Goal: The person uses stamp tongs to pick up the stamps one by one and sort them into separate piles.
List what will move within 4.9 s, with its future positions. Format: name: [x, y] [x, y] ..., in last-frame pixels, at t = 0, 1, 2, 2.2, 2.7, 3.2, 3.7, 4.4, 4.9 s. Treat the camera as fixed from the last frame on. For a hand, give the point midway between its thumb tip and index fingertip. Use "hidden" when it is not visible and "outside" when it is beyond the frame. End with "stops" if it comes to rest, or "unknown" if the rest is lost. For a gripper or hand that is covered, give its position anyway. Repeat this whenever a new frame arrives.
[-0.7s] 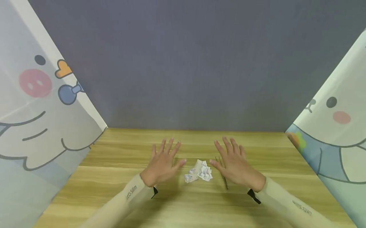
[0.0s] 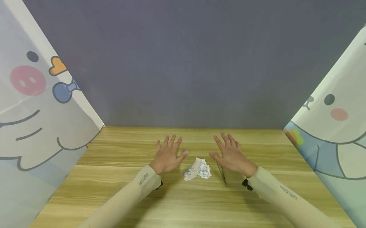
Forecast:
metal stamp tongs: [222, 175] [219, 174] [217, 155] [219, 155] [222, 156] [214, 145] [212, 144] [209, 145] [208, 146]
pile of mixed stamps: [198, 170] [198, 170] [200, 167] [196, 161] [195, 158] stops
right hand: [213, 146] [221, 173] [217, 160] [219, 160] [221, 162] [211, 151] [207, 150] [205, 151] [205, 152]

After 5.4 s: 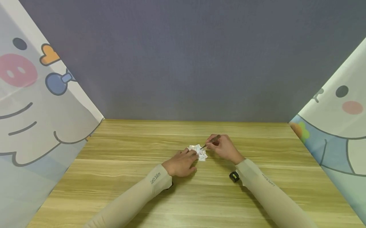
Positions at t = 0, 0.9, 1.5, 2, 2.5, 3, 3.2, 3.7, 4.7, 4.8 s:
metal stamp tongs: [210, 142] [222, 134] [234, 129] [237, 126] [239, 128] [239, 126] [236, 128] [219, 140] [213, 141] [213, 141]
white printed stamp: [201, 151] [208, 145] [220, 140] [224, 137] stops
right hand: [207, 147] [217, 138] [231, 133] [235, 129] [236, 131] [237, 129] [233, 132] [216, 146] [208, 146] [208, 146]

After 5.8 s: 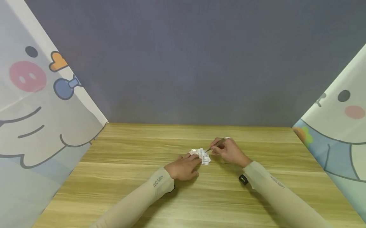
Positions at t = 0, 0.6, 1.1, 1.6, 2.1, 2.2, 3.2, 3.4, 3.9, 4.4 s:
metal stamp tongs: [216, 145] [219, 142] [224, 136] [237, 132] [242, 132] [242, 132] [220, 142] stops
white printed stamp: [205, 156] [208, 153] [210, 147] [225, 141] [229, 142] [229, 142] hidden hidden hidden hidden
right hand: [211, 151] [215, 148] [220, 141] [235, 134] [241, 134] [241, 134] [218, 146] [216, 147] stops

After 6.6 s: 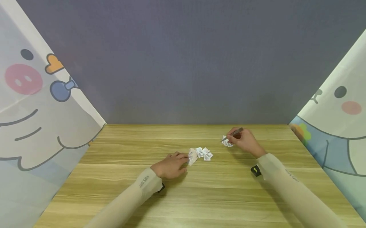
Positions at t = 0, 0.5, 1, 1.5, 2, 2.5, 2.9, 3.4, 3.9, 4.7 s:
metal stamp tongs: [232, 134] [220, 141] [217, 140] [216, 141] [217, 139] [233, 132] [240, 130] [241, 131] [233, 133] [210, 144]
white printed stamp: hidden hidden [207, 151] [207, 152] [208, 151] [221, 143] [225, 139] stops
left hand: [188, 167] [195, 167] [203, 167] [205, 167] [205, 167] [205, 167] [205, 167] [204, 167] [202, 161] [197, 165]
right hand: [229, 139] [217, 145] [214, 144] [212, 146] [214, 143] [229, 136] [238, 132] [240, 134] [230, 136] [207, 148]

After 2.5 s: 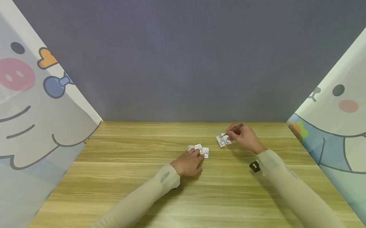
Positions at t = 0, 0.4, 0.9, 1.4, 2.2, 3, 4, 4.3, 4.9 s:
metal stamp tongs: [232, 130] [239, 128] [240, 129] [233, 131] [209, 142] [211, 138] [199, 131] [190, 129] [179, 130]
cream printed stamp: hidden hidden hidden hidden [198, 148] [198, 148] [187, 142] [181, 140] [172, 142]
left hand: [204, 165] [204, 165] [203, 165] [201, 159] [196, 163] [192, 162] [174, 153] [168, 153] [167, 153]
right hand: [228, 134] [237, 130] [239, 132] [229, 134] [206, 146] [207, 142] [195, 135] [187, 132] [176, 133]

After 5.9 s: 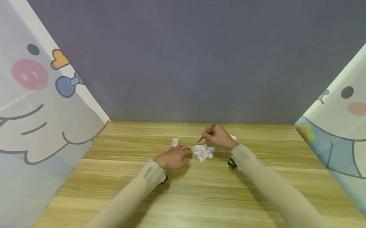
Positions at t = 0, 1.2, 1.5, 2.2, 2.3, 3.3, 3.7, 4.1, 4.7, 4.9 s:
metal stamp tongs: [206, 134] [215, 143] [215, 142] [214, 137] [214, 136] [197, 133] [189, 133] [186, 134] [197, 134] [202, 134]
cream printed stamp: [202, 156] [203, 155] [203, 155] [201, 150] [201, 149] [184, 144] [178, 145] [175, 147] hidden hidden
left hand: [191, 158] [198, 165] [198, 164] [193, 159] [192, 158] [176, 154] [173, 153] [173, 153] [182, 155] [186, 156]
right hand: [203, 137] [211, 148] [212, 147] [211, 141] [210, 140] [192, 136] [184, 136] [182, 137] [194, 137] [198, 137]

